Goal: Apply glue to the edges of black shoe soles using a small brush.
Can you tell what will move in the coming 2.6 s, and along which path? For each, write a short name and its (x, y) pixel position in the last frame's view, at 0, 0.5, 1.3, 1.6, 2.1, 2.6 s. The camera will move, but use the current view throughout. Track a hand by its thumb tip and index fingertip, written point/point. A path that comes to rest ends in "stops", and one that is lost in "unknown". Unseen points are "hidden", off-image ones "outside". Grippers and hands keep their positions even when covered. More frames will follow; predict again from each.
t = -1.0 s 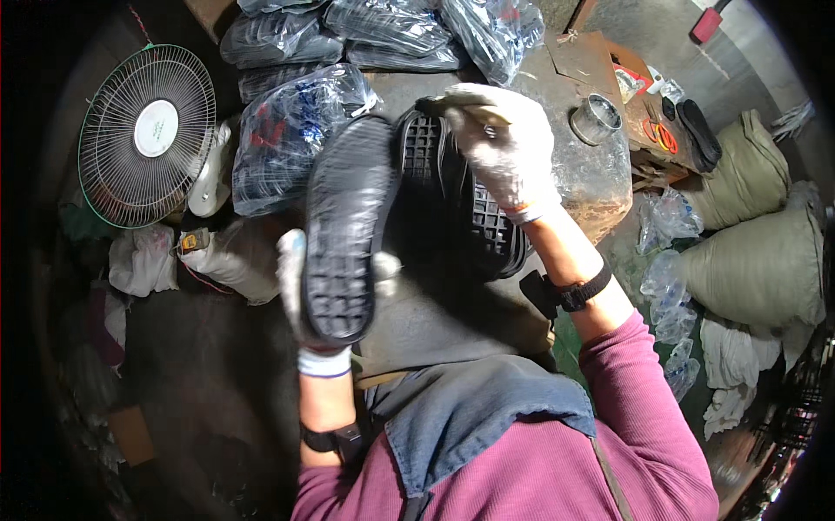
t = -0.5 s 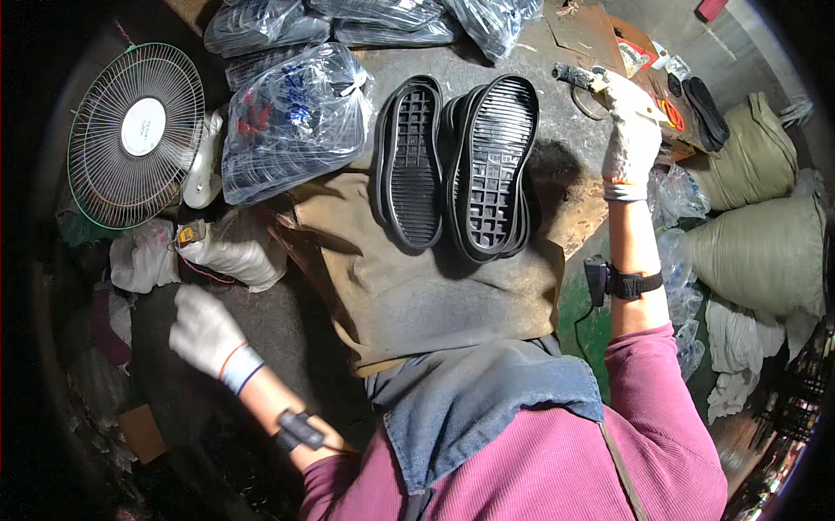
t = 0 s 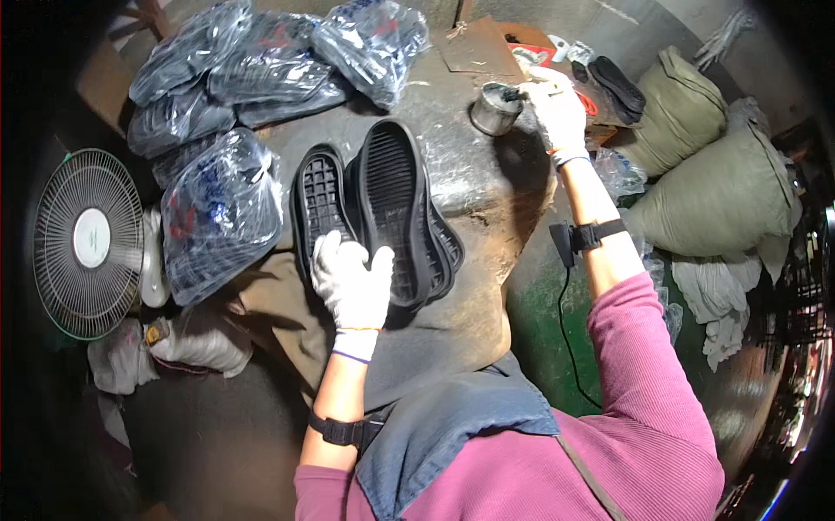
black shoe sole: (395, 211) (406, 210) (443, 227) (416, 229) (378, 192) (378, 236)
small glue brush: (519, 94) (514, 104) (522, 102) (525, 96) (507, 72) (387, 132)
left hand: (385, 253)/(365, 258) (383, 244)/(364, 245) (423, 259)/(401, 248) (393, 252)/(378, 237) (323, 208)/(401, 177) (330, 229)/(394, 217)
right hand: (530, 90)/(533, 77) (505, 100)/(507, 100) (531, 95)/(528, 93) (537, 90)/(533, 89) (526, 90)/(509, 84) (415, 128)/(408, 117)

